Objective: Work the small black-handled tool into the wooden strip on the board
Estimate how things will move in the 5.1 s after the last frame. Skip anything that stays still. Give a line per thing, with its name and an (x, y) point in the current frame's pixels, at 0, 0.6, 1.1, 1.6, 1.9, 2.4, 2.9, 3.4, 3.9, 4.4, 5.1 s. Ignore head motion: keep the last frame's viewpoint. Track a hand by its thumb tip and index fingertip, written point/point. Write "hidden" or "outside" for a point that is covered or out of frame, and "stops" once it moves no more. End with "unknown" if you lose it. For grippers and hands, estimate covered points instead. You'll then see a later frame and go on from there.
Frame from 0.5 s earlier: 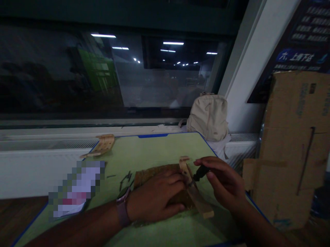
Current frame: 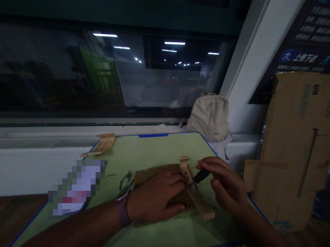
left hand: (188, 213)/(191, 194) (187, 213)/(191, 195) (188, 213)/(192, 194) (190, 209)/(191, 191) (178, 196)/(177, 176) (88, 173)/(93, 167) (109, 163)/(110, 158) (200, 221)/(192, 195) (188, 219)/(194, 190) (189, 220)/(193, 189) (188, 214)/(191, 191)
right hand: (212, 179)/(201, 167) (210, 178)/(203, 171) (202, 179)/(201, 170) (202, 177)/(202, 167) (203, 174)/(202, 164) (202, 174)/(201, 163) (201, 175)/(198, 166) (205, 171)/(202, 164) (206, 174)/(208, 164) (209, 173)/(209, 169) (209, 174)/(212, 169)

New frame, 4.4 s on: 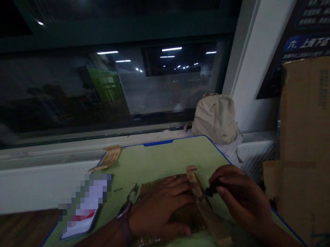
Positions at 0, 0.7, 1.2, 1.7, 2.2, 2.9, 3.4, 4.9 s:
left hand: (203, 245)/(205, 203) (201, 236)/(202, 205) (200, 237)/(202, 205) (201, 234)/(203, 205) (203, 237)/(203, 204) (200, 235)/(203, 204) (198, 234)/(205, 203) (200, 238)/(202, 205)
right hand: (219, 186)/(219, 182) (220, 187)/(222, 183) (219, 185)/(222, 183) (217, 183)/(218, 179) (223, 193)/(213, 186) (215, 181)/(215, 175) (213, 190)/(207, 174) (224, 190)/(212, 174)

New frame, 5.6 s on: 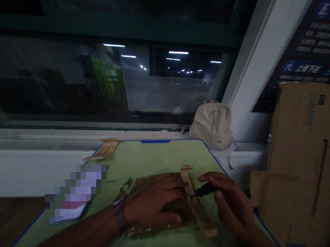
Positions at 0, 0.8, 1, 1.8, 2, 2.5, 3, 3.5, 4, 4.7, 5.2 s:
small black-handled screwdriver: (204, 190) (203, 185) (205, 185) (203, 187) (204, 185) (204, 185) (203, 186) (203, 182) (205, 186) stops
right hand: (217, 191)/(208, 180) (212, 183)/(211, 178) (211, 180)/(213, 176) (215, 190)/(205, 178) (209, 180)/(210, 172) (213, 181)/(210, 175) (213, 183)/(209, 178) (212, 178)/(206, 172) (216, 184)/(209, 178) (212, 183)/(207, 174) (215, 184)/(210, 176)

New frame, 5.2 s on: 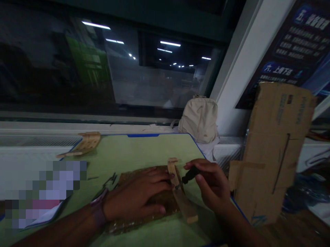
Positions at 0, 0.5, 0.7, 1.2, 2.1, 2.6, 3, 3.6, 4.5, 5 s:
right hand: (198, 174)/(194, 168) (192, 183)/(187, 167) (188, 171)/(188, 158) (195, 173)/(191, 163) (190, 169)/(192, 160) (192, 176)/(193, 166) (197, 177)/(191, 166) (203, 183)/(187, 166) (190, 176)/(194, 159) (195, 174)/(191, 165)

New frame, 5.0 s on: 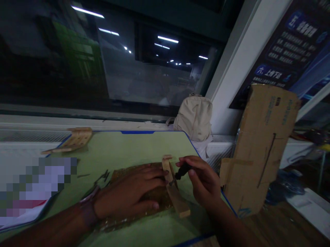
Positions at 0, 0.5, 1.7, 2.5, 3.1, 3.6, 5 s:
right hand: (189, 170)/(185, 162) (191, 176)/(186, 163) (190, 165)/(195, 161) (190, 161)/(192, 158) (191, 166)/(190, 159) (193, 167)/(190, 163) (195, 170)/(189, 165)

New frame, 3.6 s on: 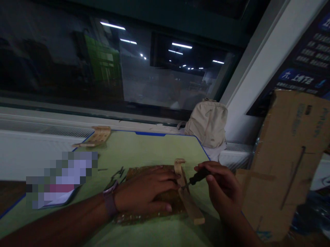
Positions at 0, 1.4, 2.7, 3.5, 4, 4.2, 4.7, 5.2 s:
right hand: (208, 174)/(206, 170) (210, 177)/(205, 172) (202, 171)/(206, 167) (208, 177)/(205, 172) (208, 175)/(201, 167) (206, 172)/(206, 168) (209, 179)/(201, 163) (207, 181)/(206, 171)

